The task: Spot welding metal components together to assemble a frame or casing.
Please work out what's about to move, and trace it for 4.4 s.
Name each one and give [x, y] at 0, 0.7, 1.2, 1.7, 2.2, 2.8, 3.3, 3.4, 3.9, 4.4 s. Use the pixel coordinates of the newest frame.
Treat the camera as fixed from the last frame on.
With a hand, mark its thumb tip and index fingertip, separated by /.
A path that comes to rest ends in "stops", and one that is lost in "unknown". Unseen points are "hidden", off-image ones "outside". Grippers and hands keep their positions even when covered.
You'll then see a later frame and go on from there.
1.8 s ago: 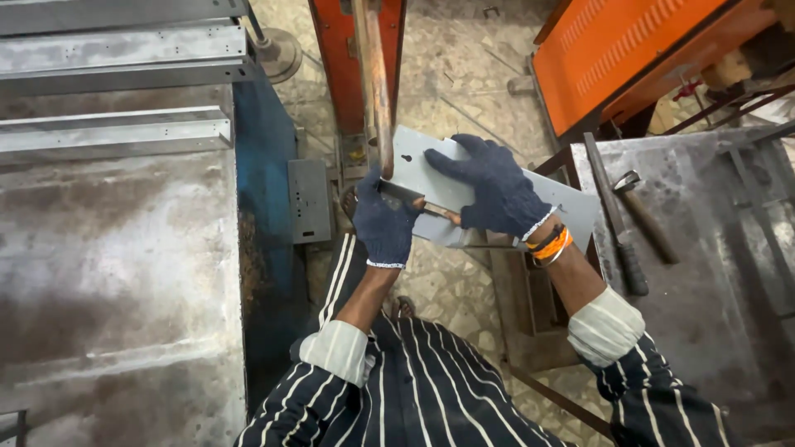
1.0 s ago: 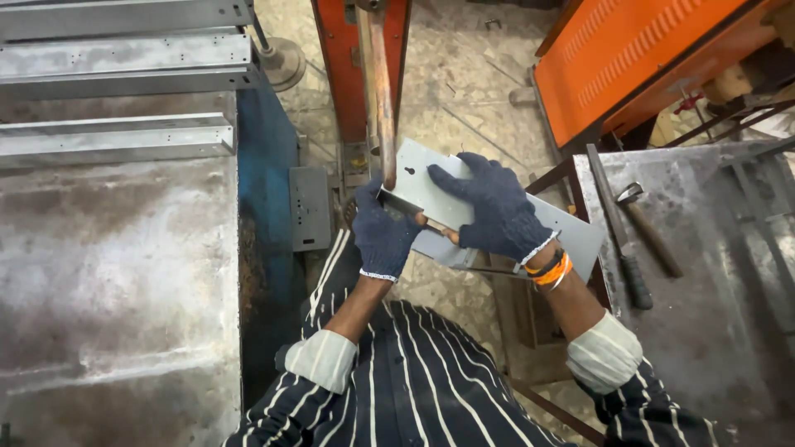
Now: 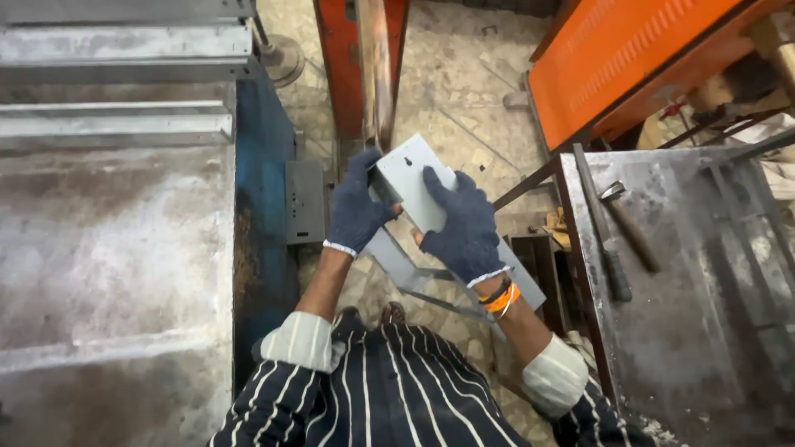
grey sheet-metal frame: [441, 236] [434, 257] [479, 292] [489, 264] [485, 243] [482, 237] [479, 229] [479, 227] [477, 231] [473, 236]
wooden-handled hammer: [627, 223] [627, 223] [627, 223] [627, 223] [627, 223] [619, 202] [643, 223] [637, 235] [628, 239] [620, 252]
small flat metal strip: [383, 189] [384, 216] [407, 223] [465, 193] [486, 177] [471, 170] [479, 159] [482, 157] [486, 159] [482, 166]
left hand: [403, 206]/[375, 155] [405, 234]/[387, 180] [394, 241]/[397, 232] [456, 202]/[462, 214] [482, 190]/[478, 200] [469, 183]/[467, 193] [476, 169]/[471, 181] [479, 168]/[473, 180] [482, 170]/[476, 183] [480, 178]/[471, 191]
right hand: [416, 235]/[427, 168] [410, 255]/[468, 186] [445, 289]/[502, 221] [549, 322]/[636, 253] [625, 228]/[628, 217] [618, 218]/[631, 211] [641, 247]/[663, 224] [637, 258]/[662, 235] [620, 258]/[644, 244] [623, 267]/[647, 253]

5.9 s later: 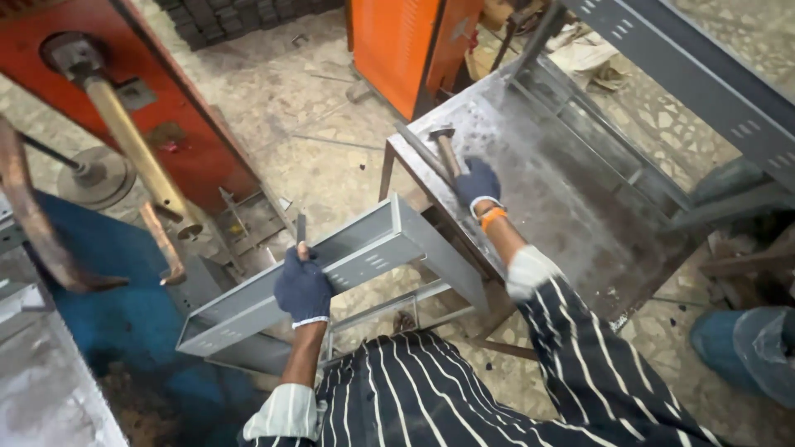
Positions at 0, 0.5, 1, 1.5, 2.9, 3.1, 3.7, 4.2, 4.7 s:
grey sheet-metal frame: [335, 279] [329, 297] [291, 303] [260, 323] [205, 410] [200, 423] [176, 414] [157, 395] [161, 384]
small flat metal strip: [301, 230] [324, 238] [245, 279] [272, 242] [124, 358] [126, 361] [79, 353] [60, 316] [64, 311]
left hand: [301, 245]/[310, 255] [324, 252]/[329, 262] [252, 303]/[246, 307] [274, 262]/[268, 272] [118, 377]/[151, 387] [122, 380]/[151, 389] [84, 372]/[125, 363] [60, 336]/[107, 338] [67, 331]/[111, 331]
right hand: [456, 167]/[466, 158] [353, 297]/[355, 288] [347, 284]/[348, 270] [301, 311]/[286, 271] [280, 335]/[278, 320] [264, 330]/[257, 315] [211, 314]/[208, 279] [189, 346]/[175, 254] [198, 326]/[175, 246]

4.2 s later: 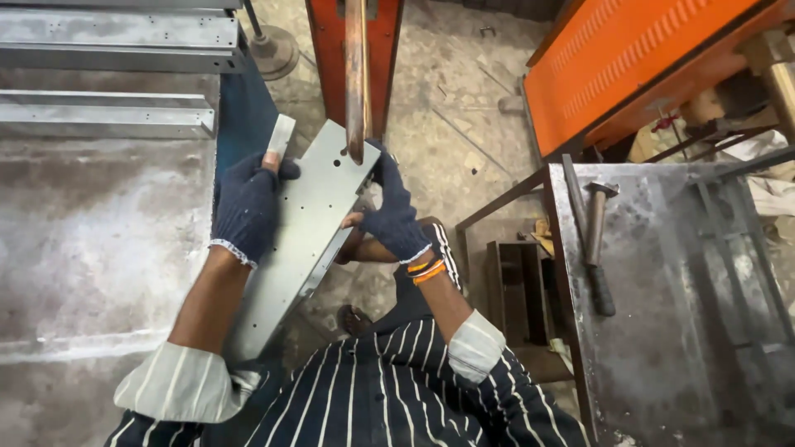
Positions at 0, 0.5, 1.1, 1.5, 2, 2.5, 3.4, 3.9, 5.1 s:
grey sheet-metal frame: [298, 242] [303, 236] [299, 232] [308, 230] [310, 229] [312, 225] [312, 228] [308, 231] [305, 244]
small flat metal strip: [281, 137] [285, 135] [327, 206] [382, 202] [391, 158] [378, 140] [377, 143] [373, 142] [369, 158]
left hand: [274, 151]/[292, 175] [279, 151]/[299, 172] [309, 213]/[313, 198] [310, 184]/[293, 139] [324, 175]/[315, 144] [328, 172]/[316, 146] [323, 168]/[308, 143] [322, 169]/[308, 144] [317, 184]/[305, 153]
right hand: [339, 222]/[373, 145] [347, 211]/[371, 138] [328, 213]/[355, 204] [382, 203]/[381, 192] [403, 182]/[397, 153] [384, 141]/[375, 132] [383, 175]/[369, 131] [378, 152]/[369, 137] [338, 192]/[366, 146]

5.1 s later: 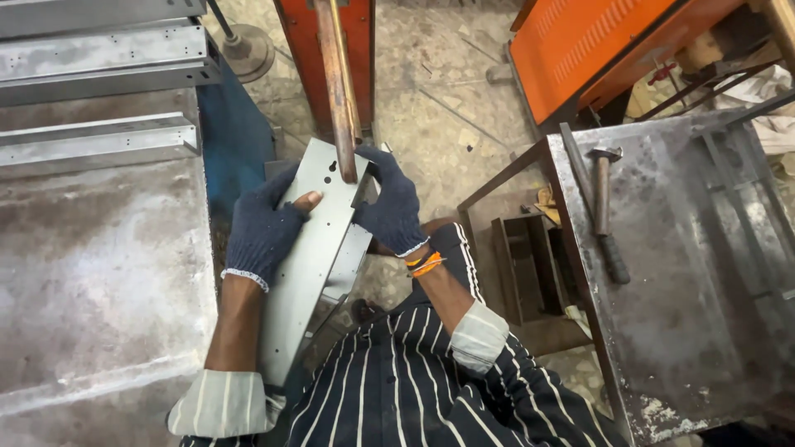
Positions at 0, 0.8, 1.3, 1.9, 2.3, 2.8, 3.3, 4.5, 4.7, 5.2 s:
grey sheet-metal frame: [313, 258] [311, 266] [316, 265] [313, 264] [313, 262] [312, 262] [308, 256] [263, 254] stops
small flat metal strip: [365, 161] [361, 166] [368, 167] [367, 172] [367, 173] [370, 174] [372, 172] [374, 217] [374, 218] [381, 222]
left hand: [317, 196]/[299, 166] [316, 203]/[301, 176] [319, 203]/[301, 176] [323, 205]/[306, 177] [324, 208]/[305, 179] [324, 205]/[301, 176] [324, 201]/[305, 172] [313, 179]/[291, 172] [314, 179]/[288, 182] [309, 179]/[287, 193]
right hand: [338, 201]/[361, 150] [337, 204]/[358, 153] [365, 192]/[360, 153] [364, 177]/[357, 161] [369, 177]/[361, 164] [346, 214]/[367, 161] [345, 211]/[368, 158] [353, 239]/[373, 191] [361, 239]/[375, 195] [377, 240]/[377, 193]

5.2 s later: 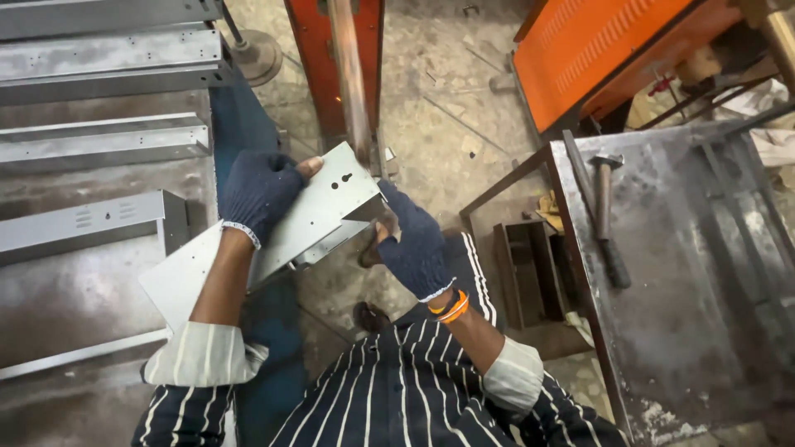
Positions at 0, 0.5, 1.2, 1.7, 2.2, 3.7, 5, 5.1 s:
grey sheet-metal frame: [273, 236] [309, 284] [497, 360] [507, 316] [655, 329] outside outside outside
small flat metal strip: [386, 207] [394, 213] [511, 252] [547, 247] [554, 177] [619, 181] [739, 84] [727, 88]
left hand: [318, 163]/[295, 177] [316, 188]/[305, 218] [481, 266]/[473, 218] [555, 261]/[539, 262] [564, 180]/[562, 174] [630, 179]/[635, 166] [732, 76]/[723, 96] [717, 79]/[708, 99]
right hand: [382, 226]/[384, 178] [396, 218]/[395, 202] [526, 259]/[531, 253] [536, 347]/[542, 317] [593, 299]/[614, 304] [765, 149]/[793, 149] [746, 133]/[771, 123] [743, 121]/[768, 111]

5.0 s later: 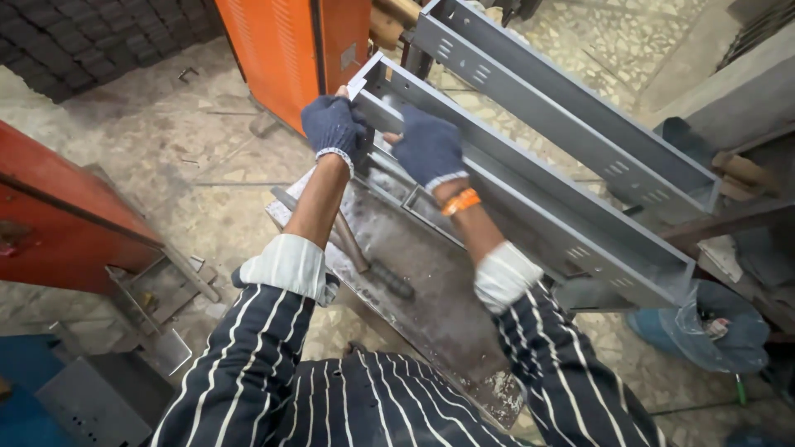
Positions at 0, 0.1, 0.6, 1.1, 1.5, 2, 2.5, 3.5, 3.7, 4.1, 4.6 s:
grey sheet-metal frame: [503, 192] [504, 191] [508, 198] [511, 192] [517, 174] [527, 172] [351, 315] stops
small flat metal strip: [355, 87] [356, 89] [358, 90] [342, 124] [374, 169] [352, 205] [241, 315] outside outside outside outside
left hand: [343, 83]/[352, 104] [341, 87]/[351, 107] [346, 89]/[360, 105] [331, 126]/[345, 143] [365, 170]/[374, 189] [341, 209]/[355, 223] [242, 320]/[259, 323] outside outside outside outside
right hand: [384, 136]/[397, 113] [374, 126]/[388, 103] [379, 126]/[392, 106] [406, 143]/[417, 121] [430, 129]/[445, 116] [435, 120]/[454, 82] [231, 312]/[242, 311] outside outside outside [176, 394]/[158, 415]

